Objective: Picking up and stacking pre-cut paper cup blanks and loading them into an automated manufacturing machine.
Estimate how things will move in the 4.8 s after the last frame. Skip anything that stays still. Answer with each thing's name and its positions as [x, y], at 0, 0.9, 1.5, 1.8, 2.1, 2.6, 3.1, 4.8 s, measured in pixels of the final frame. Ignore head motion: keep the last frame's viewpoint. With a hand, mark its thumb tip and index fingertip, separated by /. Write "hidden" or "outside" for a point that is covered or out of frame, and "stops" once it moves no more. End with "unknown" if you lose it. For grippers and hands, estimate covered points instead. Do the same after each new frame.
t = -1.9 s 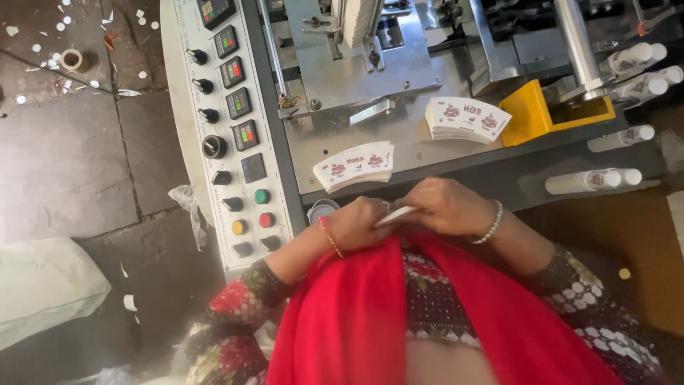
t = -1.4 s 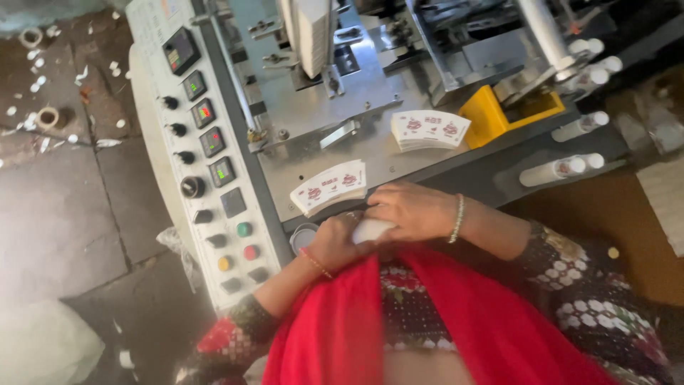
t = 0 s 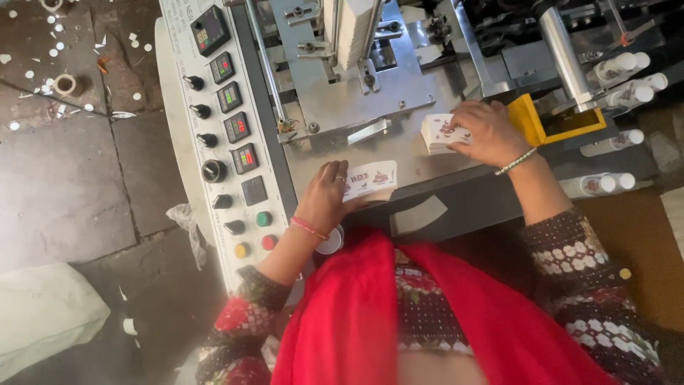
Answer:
thick stack of printed cup blanks: [366, 184] [366, 184] [366, 184] [366, 184] [366, 184] [369, 181] [370, 171] [349, 129]
small bunch of printed cup blanks: [449, 127] [395, 239] [384, 232] [368, 203] [361, 180] hidden hidden hidden
left hand: [362, 201]/[344, 164] [399, 256]/[388, 253] [387, 244]/[383, 226] [374, 220]/[372, 199] [358, 190]/[345, 170] [369, 203]/[359, 165] [360, 194]/[354, 161] [362, 113]/[333, 66]
right hand: [453, 149]/[455, 128] [413, 240]/[405, 231] [378, 222]/[401, 217] [369, 210]/[385, 192] [368, 188]/[367, 163] [373, 205]/[373, 166] [391, 188]/[382, 144] [355, 148]/[349, 139]

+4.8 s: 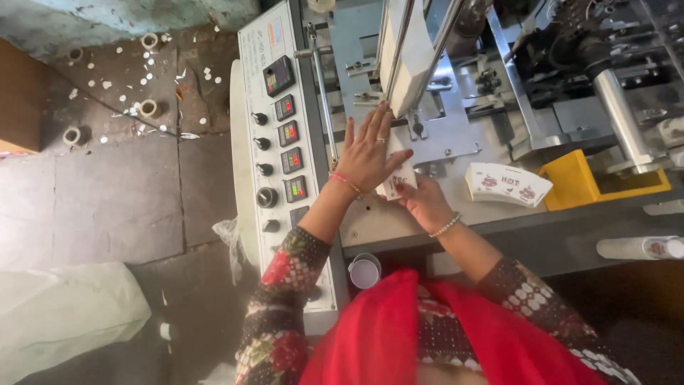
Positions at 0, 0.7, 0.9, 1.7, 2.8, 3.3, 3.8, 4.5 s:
left hand: [409, 154]/[386, 110] [339, 213]/[340, 209] [356, 238]/[357, 234] [403, 74]/[393, 78] outside outside outside outside

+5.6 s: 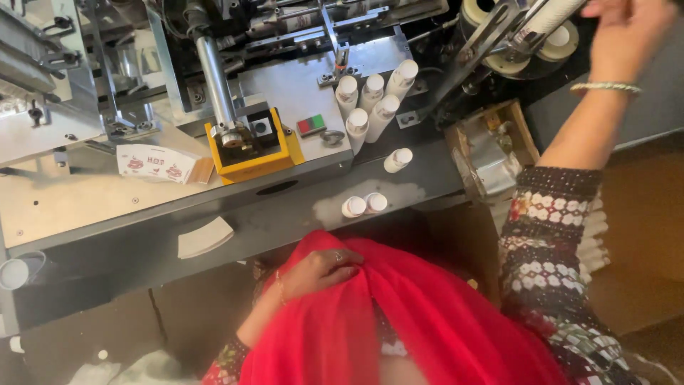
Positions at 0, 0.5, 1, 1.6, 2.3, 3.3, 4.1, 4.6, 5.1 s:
long stack of nested paper cups: hidden hidden [647, 49] [415, 123] [403, 118] [395, 120] stops
small bunch of printed cup blanks: hidden hidden hidden hidden hidden hidden [129, 149] [88, 254] [68, 264]
left hand: [352, 274]/[360, 262] [351, 274]/[359, 263] [362, 269]/[369, 260] [369, 275]/[374, 265] [349, 274]/[355, 261] [270, 246]/[274, 238] [106, 240]/[120, 246] [102, 266]/[113, 254] [100, 273]/[106, 250]

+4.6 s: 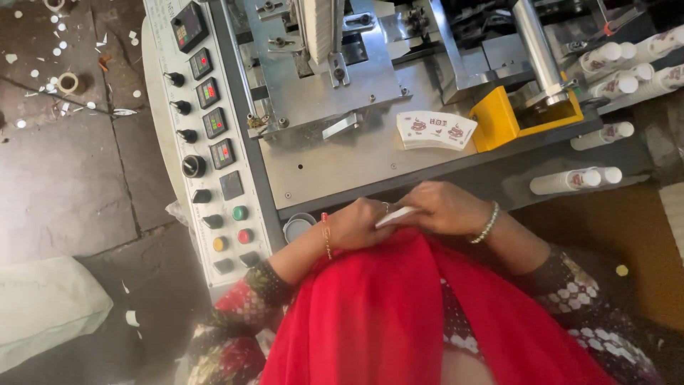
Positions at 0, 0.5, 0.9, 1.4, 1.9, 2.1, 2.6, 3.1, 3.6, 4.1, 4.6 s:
small bunch of printed cup blanks: [397, 216] [389, 224] [372, 221] [368, 179] [350, 169] [350, 169] [350, 169] [350, 169] hidden hidden hidden
small bunch of printed cup blanks: hidden hidden hidden [411, 123] [403, 145] [376, 192] [369, 220] [360, 204] [351, 163] [347, 170] [347, 170]
small bunch of printed cup blanks: hidden hidden hidden hidden hidden hidden hidden hidden hidden [431, 113] [393, 217]
left hand: [392, 230]/[390, 220] [393, 237]/[381, 216] [377, 229]/[367, 221] [357, 177]/[352, 167] [372, 183]/[377, 179] [383, 214]/[386, 211] [387, 237]/[378, 217] [367, 211]/[366, 199] [362, 186]/[346, 157] [361, 172]/[355, 160] [385, 227]/[384, 217]
right hand: [409, 222]/[404, 203] [394, 235]/[386, 215] [364, 205]/[383, 207] [412, 158]/[412, 143] [421, 167]/[431, 153] [401, 211]/[400, 195] [394, 223]/[380, 213] [382, 204]/[372, 191] [380, 153]/[377, 142] [438, 137]/[438, 119] [404, 219]/[397, 203]

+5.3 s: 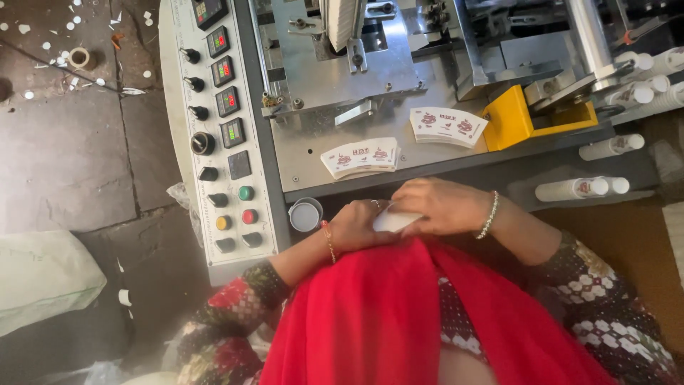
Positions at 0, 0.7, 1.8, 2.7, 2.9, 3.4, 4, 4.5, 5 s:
small bunch of printed cup blanks: [395, 220] [365, 156] [359, 151] [359, 151] [359, 151] hidden hidden hidden hidden
small bunch of printed cup blanks: hidden hidden [431, 141] [394, 218] [386, 211] [369, 153] [363, 144] stops
small bunch of printed cup blanks: hidden hidden hidden hidden hidden hidden hidden [443, 107] [407, 198]
left hand: [398, 236]/[394, 209] [365, 173]/[363, 170] [391, 182]/[392, 179] [400, 230]/[388, 213] [396, 224]/[382, 207] [369, 171]/[365, 170] [364, 169]/[343, 140] [359, 163]/[360, 147] [395, 214]/[391, 207]
right hand: [402, 227]/[396, 209] [371, 164]/[380, 146] [434, 164]/[443, 152] [402, 223]/[396, 205] [382, 203]/[402, 198] [385, 161]/[382, 144] [432, 147]/[428, 129] [444, 131]/[454, 123] [414, 208]/[410, 187]

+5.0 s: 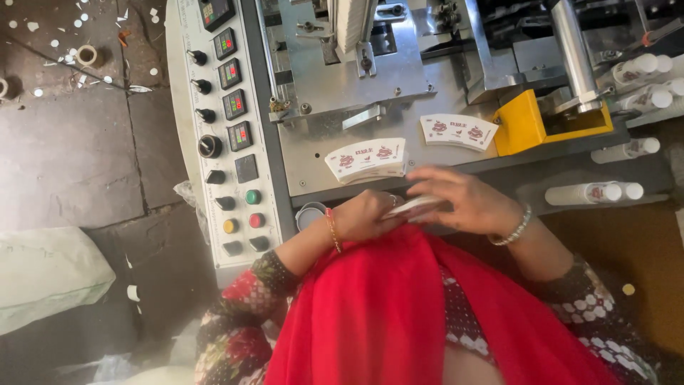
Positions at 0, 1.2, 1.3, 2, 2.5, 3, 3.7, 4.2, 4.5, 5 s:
small bunch of printed cup blanks: [415, 205] [378, 154] [377, 151] [371, 133] [366, 128] [366, 128] [366, 128] [366, 128] [366, 128] hidden
left hand: [402, 222]/[398, 213] [378, 171]/[370, 180] [374, 160]/[362, 157] [368, 157]/[369, 137] [413, 179]/[404, 175] [398, 197]/[391, 193] [409, 230]/[409, 224] [492, 286]/[488, 281] [468, 319]/[461, 315] [514, 280]/[505, 275]
right hand: [422, 216]/[418, 196] [391, 164]/[386, 144] [391, 146]/[385, 133] [457, 148]/[464, 134] [451, 147]/[455, 137] [470, 159]/[478, 152] [439, 233]/[440, 229] [485, 323]/[479, 321] [505, 345]/[499, 341] [545, 323]/[539, 320]

